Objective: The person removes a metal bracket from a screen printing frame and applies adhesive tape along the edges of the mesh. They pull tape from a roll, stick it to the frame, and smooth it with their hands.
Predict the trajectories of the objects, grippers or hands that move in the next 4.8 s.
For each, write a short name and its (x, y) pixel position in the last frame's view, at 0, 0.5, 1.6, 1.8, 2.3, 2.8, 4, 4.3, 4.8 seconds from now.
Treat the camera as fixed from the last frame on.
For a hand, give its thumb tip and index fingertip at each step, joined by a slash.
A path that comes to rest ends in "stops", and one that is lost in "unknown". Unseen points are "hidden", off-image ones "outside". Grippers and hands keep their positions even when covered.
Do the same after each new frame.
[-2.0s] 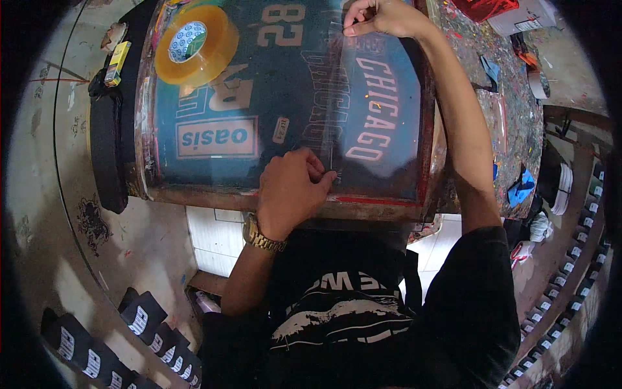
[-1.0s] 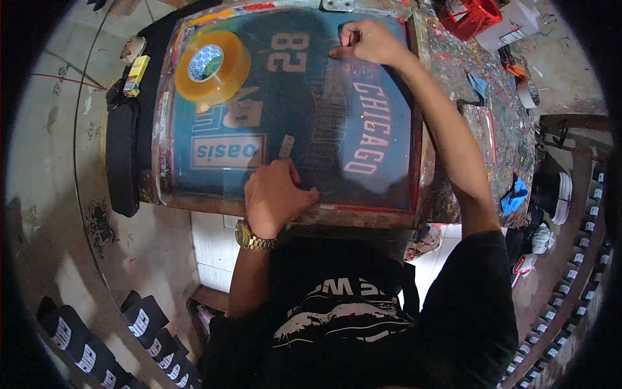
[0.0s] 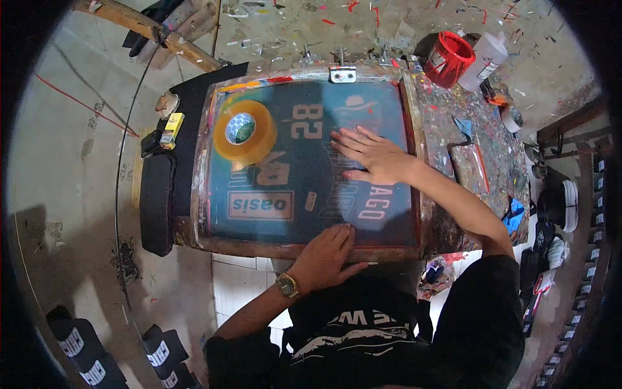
roll of clear yellowish packing tape: (244, 131) (244, 131) (190, 257) (159, 271) (190, 239) (239, 133) stops
strip of clear tape: hidden hidden (378, 274) (400, 360) (460, 225) (382, 210) (364, 206) (378, 191) (396, 193)
left hand: (364, 263)/(351, 236) (305, 179)/(285, 161) (239, 319)/(220, 276) (224, 383)/(203, 359) (226, 324)/(210, 306) (282, 129)/(269, 111) (334, 208)/(341, 190) (359, 219)/(361, 197) (353, 197)/(377, 184)
right hand: (347, 172)/(336, 139) (298, 119)/(296, 92) (520, 201)/(520, 198) (549, 258)/(546, 262) (495, 207)/(492, 202) (418, 205)/(412, 193) (401, 163)/(398, 156) (416, 171)/(414, 164) (422, 183)/(417, 176)

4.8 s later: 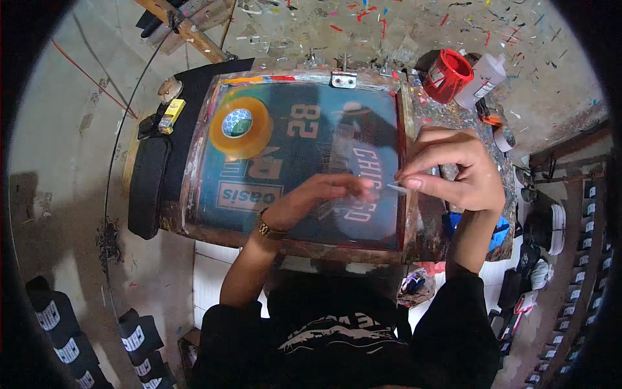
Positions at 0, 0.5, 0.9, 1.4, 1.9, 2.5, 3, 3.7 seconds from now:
strip of clear tape: (384, 193) (378, 200) (368, 210) (347, 212) (320, 203) (361, 159) (325, 170) (323, 176)
left hand: (342, 194)/(366, 184) (351, 207)/(360, 202) (335, 198)/(336, 185) (308, 189)/(301, 172) (222, 172)/(229, 159) (346, 235)/(359, 218) (320, 226)/(318, 225) (321, 232)/(306, 223)
right hand: (409, 182)/(404, 175) (408, 190)/(404, 184) (404, 212)/(402, 203) (389, 236)/(390, 230) (403, 233)/(403, 226) (370, 90)/(359, 86) (340, 114)/(333, 117) (333, 128)/(333, 125)

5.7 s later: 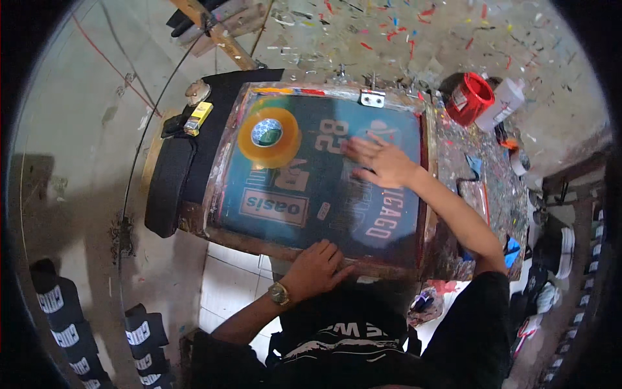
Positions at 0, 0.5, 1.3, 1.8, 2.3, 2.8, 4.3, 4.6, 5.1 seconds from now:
roll of clear yellowish packing tape: (269, 136) (269, 135) (251, 250) (204, 234) (251, 170) (287, 134) stops
strip of clear tape: hidden hidden (349, 191) (406, 366) (470, 270) (468, 226) (413, 205) stops
left hand: (349, 269)/(339, 257) (289, 163)/(277, 140) (266, 259)/(253, 253) (241, 373)/(242, 344) (271, 213)/(284, 190) (321, 145)/(314, 121) (416, 149)/(418, 148) (415, 150)/(416, 149) (414, 156)/(415, 148)
right hand: (358, 167)/(346, 143) (300, 147)/(302, 129) (428, 137)/(425, 139) (535, 314)/(535, 312) (517, 261)/(520, 258) (513, 220)/(520, 199) (410, 263)/(417, 259) (408, 263)/(425, 258) (406, 262)/(429, 251)

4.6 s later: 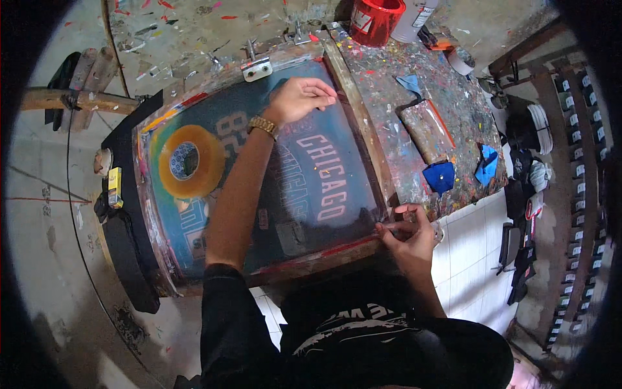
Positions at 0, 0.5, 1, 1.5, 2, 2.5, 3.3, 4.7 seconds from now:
roll of clear yellowish packing tape: (191, 161) (191, 161) (191, 161) (191, 161) (191, 161) (191, 161) (191, 161) (235, 333)
left hand: (333, 100)/(334, 96) (335, 105)/(333, 95) (333, 106)/(330, 93) (335, 107)/(332, 94) (327, 103)/(328, 90) (346, 140)/(338, 116) (342, 114)/(330, 88) (286, 350)/(260, 307)
right hand: (379, 226)/(396, 212) (377, 225)/(397, 203) (375, 223)/(393, 200) (372, 221)/(387, 194) (377, 208)/(377, 192) (355, 236)/(369, 226) (351, 256)/(362, 234) (435, 259)/(436, 255)

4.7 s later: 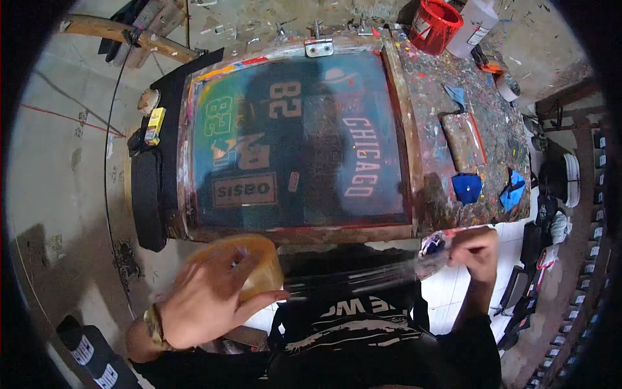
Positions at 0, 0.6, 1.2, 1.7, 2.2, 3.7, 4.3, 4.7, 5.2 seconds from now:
roll of clear yellowish packing tape: (236, 272) (231, 295) (240, 135) (246, 142) stops
strip of clear tape: (369, 277) (444, 362) (442, 220) (433, 190) (384, 190) (356, 219) (354, 219) (354, 219) (347, 219)
left hand: (281, 305)/(269, 255) (284, 386)/(297, 388) (270, 155)/(277, 136) (342, 204)/(325, 158) (351, 217)/(342, 141) (302, 215)/(303, 214) (307, 212)/(303, 212) (310, 213)/(302, 212) (303, 212)/(290, 200)
right hand: (447, 259)/(448, 257) (518, 300)/(521, 297) (477, 220)/(477, 208) (467, 182)/(466, 161) (417, 196)/(406, 172) (412, 214)/(412, 213) (406, 212)/(410, 205) (404, 211)/(408, 206) (403, 201)/(396, 175)

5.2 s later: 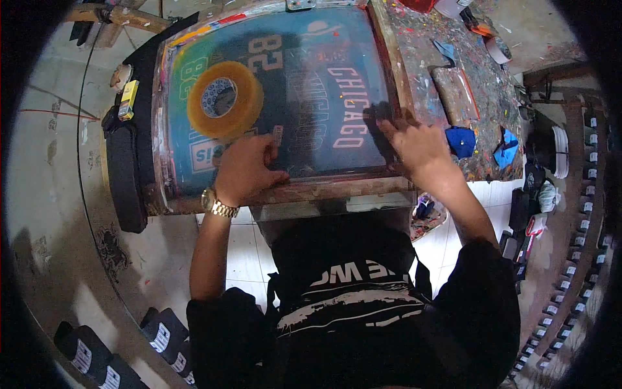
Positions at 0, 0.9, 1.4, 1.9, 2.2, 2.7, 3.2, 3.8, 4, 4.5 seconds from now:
roll of clear yellowish packing tape: (224, 99) (224, 99) (224, 99) (224, 99) (224, 99) (223, 100) (232, 141) (243, 183) (251, 193) (175, 227)
left hand: (288, 169)/(273, 157) (282, 164)/(280, 144) unknown
right hand: (396, 154)/(387, 127) (415, 153)/(413, 138) unknown

